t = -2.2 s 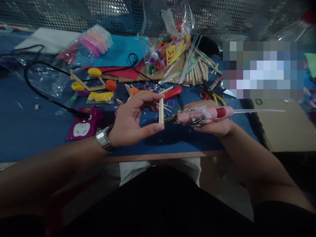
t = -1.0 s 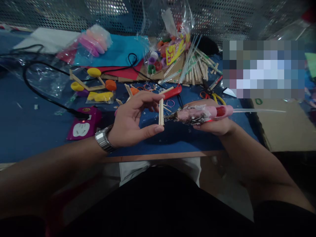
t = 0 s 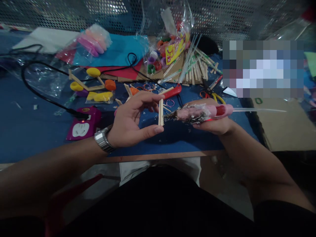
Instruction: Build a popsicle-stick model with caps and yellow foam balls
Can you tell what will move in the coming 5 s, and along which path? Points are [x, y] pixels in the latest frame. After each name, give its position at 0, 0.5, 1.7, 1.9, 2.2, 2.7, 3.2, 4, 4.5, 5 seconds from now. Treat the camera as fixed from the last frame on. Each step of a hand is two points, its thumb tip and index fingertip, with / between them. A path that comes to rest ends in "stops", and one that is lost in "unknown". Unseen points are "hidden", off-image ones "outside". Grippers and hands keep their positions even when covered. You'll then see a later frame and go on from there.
pink hot glue gun: [201, 113] [202, 113] [202, 111] [202, 111] [202, 111] [202, 110] [203, 109] [204, 108] stops
panel of short popsicle sticks: [161, 113] [161, 113] [161, 115] [161, 115] [162, 115] [162, 115] [162, 116] stops
left hand: [162, 138]/[164, 98] [162, 139]/[164, 98] [162, 139]/[165, 99] [161, 140]/[164, 97] [162, 141]/[165, 98] [162, 143]/[166, 99] [164, 141]/[167, 99] [163, 146]/[167, 101] stops
right hand: [192, 129]/[176, 121] [192, 128]/[176, 118] [189, 127]/[182, 114] [189, 127]/[178, 117] [188, 128]/[179, 117] [189, 127]/[179, 119] [189, 126]/[179, 114] [188, 127]/[178, 112] [190, 123]/[180, 110] [191, 123]/[180, 110]

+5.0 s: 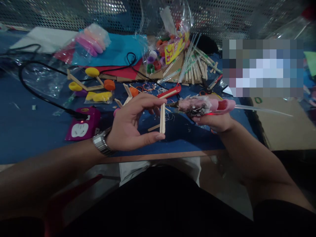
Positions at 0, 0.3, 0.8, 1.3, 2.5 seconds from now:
pink hot glue gun: [203, 106] [204, 105] [204, 105] [204, 106] [210, 90]
left hand: [163, 146]/[167, 101] [164, 145]/[167, 101] [164, 146]/[167, 101] [164, 143]/[168, 100] [166, 142]/[172, 106]
right hand: [191, 123]/[179, 110] [190, 123]/[180, 109] [190, 122]/[178, 109] [189, 123]/[180, 110] [187, 107]/[189, 103]

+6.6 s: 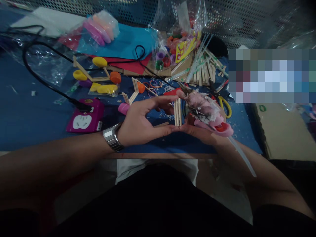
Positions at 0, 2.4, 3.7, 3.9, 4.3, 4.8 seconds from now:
left hand: [177, 133]/[181, 99] [178, 134]/[185, 104] [178, 136]/[183, 106] [179, 136]/[181, 104] stops

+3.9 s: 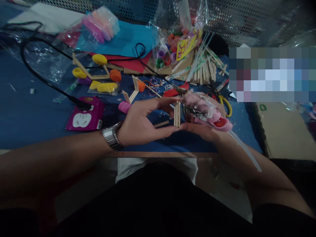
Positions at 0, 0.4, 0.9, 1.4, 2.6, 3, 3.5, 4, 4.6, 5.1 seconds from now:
pink hot glue gun: [203, 110] [203, 110] [202, 109] [209, 92] [204, 89] [193, 89] [187, 93] [186, 93] [203, 90] [206, 88]
panel of short popsicle sticks: [177, 114] [177, 113] [177, 112] [172, 111] [166, 100] [163, 94] [180, 144] [181, 133] [178, 121] [175, 131]
left hand: [179, 134]/[182, 102] [180, 130]/[181, 102] [178, 129]/[180, 103] [175, 125]/[176, 102] [175, 111]/[161, 92] [172, 107]/[157, 84] [178, 160]/[186, 133] [178, 146]/[188, 123] [173, 131]/[183, 109] [173, 142]/[180, 122]
right hand: [175, 129]/[181, 108] [175, 129]/[183, 109] [174, 127]/[180, 104] [189, 105]/[188, 97] [188, 91]/[192, 96] [181, 99]/[184, 90] [178, 104]/[182, 99] [177, 106]/[180, 98] [188, 96]/[197, 96] [188, 94]/[198, 95]

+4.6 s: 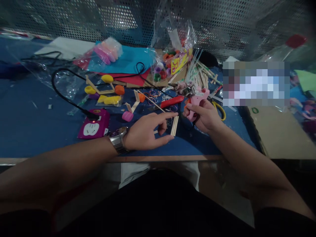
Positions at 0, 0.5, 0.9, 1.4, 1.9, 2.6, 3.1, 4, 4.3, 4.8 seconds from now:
panel of short popsicle sticks: [174, 126] [173, 135] [171, 135] stops
long thin wooden stick: [157, 105] [157, 105] [157, 105] [157, 105] [157, 105] [154, 105] [153, 106] [153, 110] [154, 110] [156, 113]
left hand: [171, 135]/[179, 115] [172, 146]/[177, 127] [169, 144]/[174, 128] [168, 132]/[174, 128] [170, 131]/[168, 134] [167, 130]/[172, 117] [155, 122]/[169, 117] [159, 124]/[173, 126] [160, 122]/[168, 125] [162, 123]/[165, 128]
right hand: [182, 104]/[190, 104] [182, 102]/[191, 103] [181, 103]/[188, 105] [178, 105]/[186, 102] [178, 106]/[185, 102] [179, 105]/[186, 98] [182, 104]/[189, 96] stops

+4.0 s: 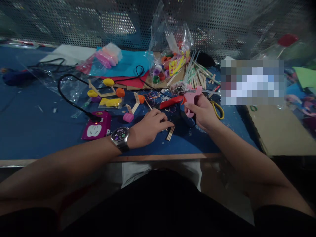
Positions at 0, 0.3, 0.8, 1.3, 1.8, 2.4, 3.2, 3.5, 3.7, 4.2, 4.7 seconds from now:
pink hot glue gun: [190, 96] [189, 97] [189, 96] [190, 96] [182, 98] [186, 96] [204, 85] [207, 85] [202, 88] [186, 99] [178, 101]
long thin wooden stick: [153, 111] [154, 111] [156, 114] [156, 115] [167, 115] [171, 131] [171, 133] [171, 133] [171, 133] [167, 133] [157, 130]
red utility knife: [171, 102] [171, 102] [171, 102] [171, 102] [168, 104] [171, 106] [186, 92] [189, 92] [184, 96] [172, 102] [172, 104]
left hand: [159, 125]/[173, 126] [160, 123]/[168, 125] [162, 124]/[165, 128] [160, 125]/[171, 126] [161, 128]/[174, 130] [163, 136]/[178, 144] [163, 140]/[179, 147] [163, 141]/[178, 147] [163, 141]/[178, 147] [165, 139]/[184, 142] [171, 137]/[176, 134]
right hand: [180, 103]/[187, 96] [180, 104]/[187, 97] [179, 104]/[187, 96] [181, 104]/[188, 96] [173, 102]/[177, 103] [176, 98]/[178, 100] [192, 87]/[195, 90] [193, 87]/[195, 89] [189, 91]/[192, 94] [176, 102]/[180, 107] [174, 109]/[176, 105]

